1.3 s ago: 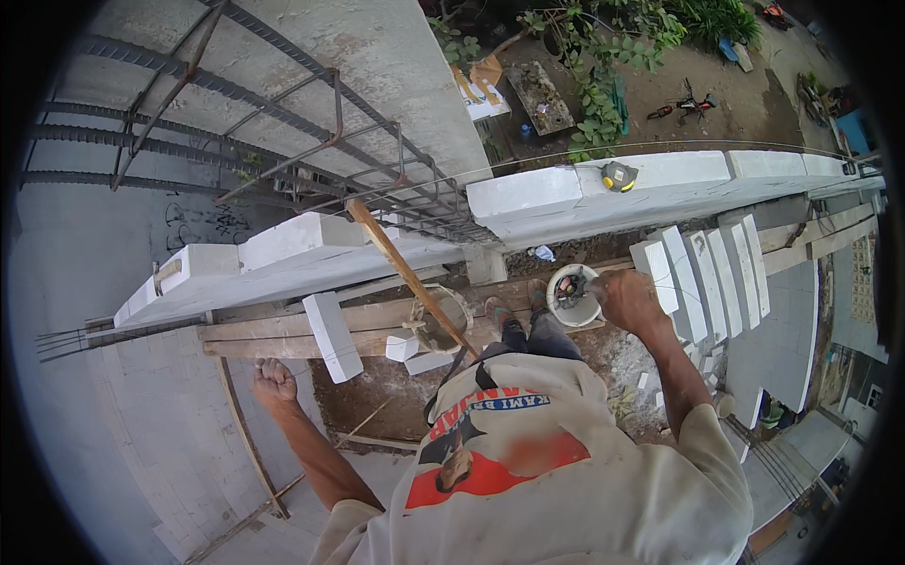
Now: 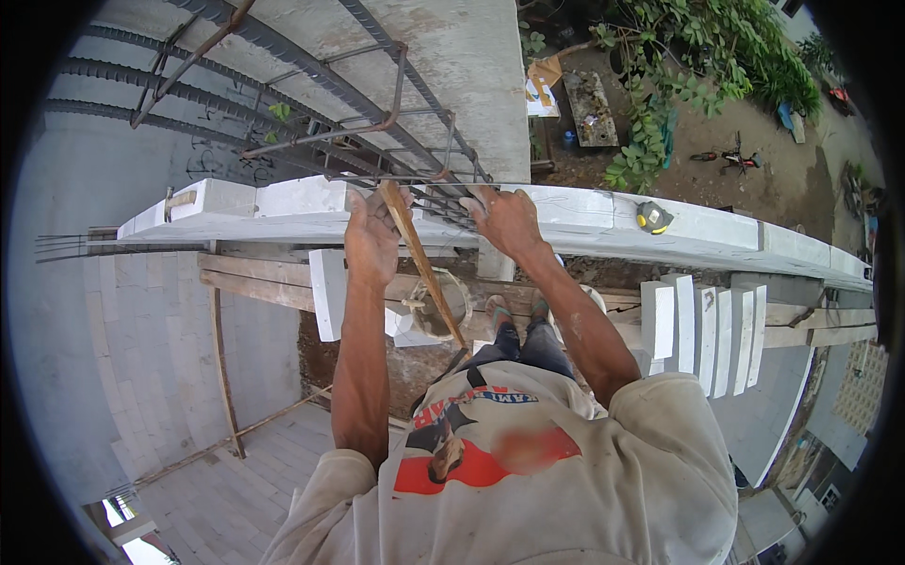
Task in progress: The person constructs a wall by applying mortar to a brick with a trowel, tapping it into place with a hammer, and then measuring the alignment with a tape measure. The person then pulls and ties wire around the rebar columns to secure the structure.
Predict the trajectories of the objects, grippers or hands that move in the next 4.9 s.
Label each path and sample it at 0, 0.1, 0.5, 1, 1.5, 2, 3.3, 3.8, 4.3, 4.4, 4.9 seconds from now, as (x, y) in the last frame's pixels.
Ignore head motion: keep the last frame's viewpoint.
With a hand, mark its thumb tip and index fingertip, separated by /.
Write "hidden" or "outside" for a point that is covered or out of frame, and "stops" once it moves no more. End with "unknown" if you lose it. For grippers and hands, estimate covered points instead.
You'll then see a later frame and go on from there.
steel rebar cage: (332, 116) (334, 115) (348, 117) (343, 118) (342, 121) (340, 130) (344, 132) (344, 129) (348, 127) stops
left hand: (350, 195)/(392, 185) (343, 199)/(384, 185) (400, 195)/(411, 196) (353, 177)/(403, 194) (357, 177)/(396, 200) (358, 179)/(388, 201) stops

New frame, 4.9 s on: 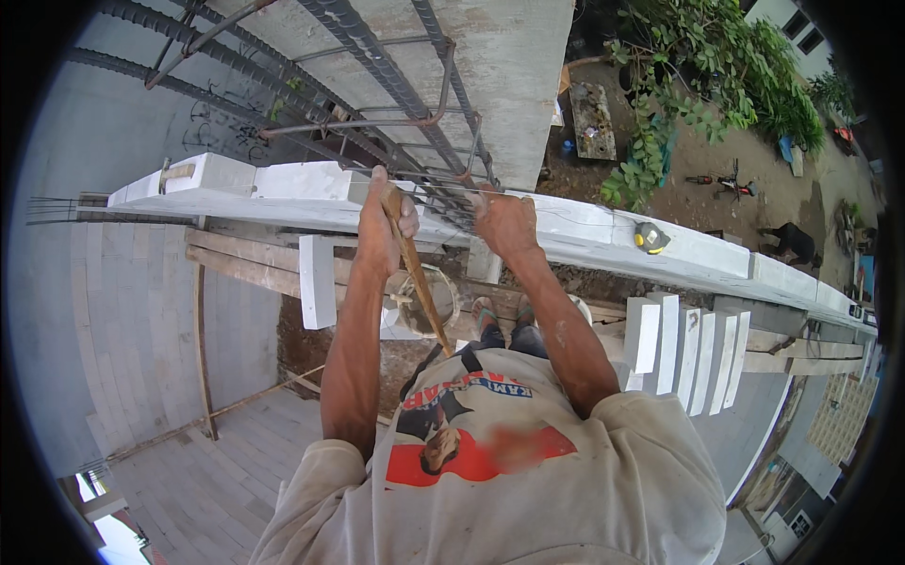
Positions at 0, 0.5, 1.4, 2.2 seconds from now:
left hand: (371, 170)/(399, 196) (334, 205)/(385, 229) (399, 248)/(401, 245) (347, 299)/(345, 289)
right hand: (474, 200)/(480, 190) (477, 204)/(486, 195) (514, 255)/(528, 242) (598, 327)/(605, 326)

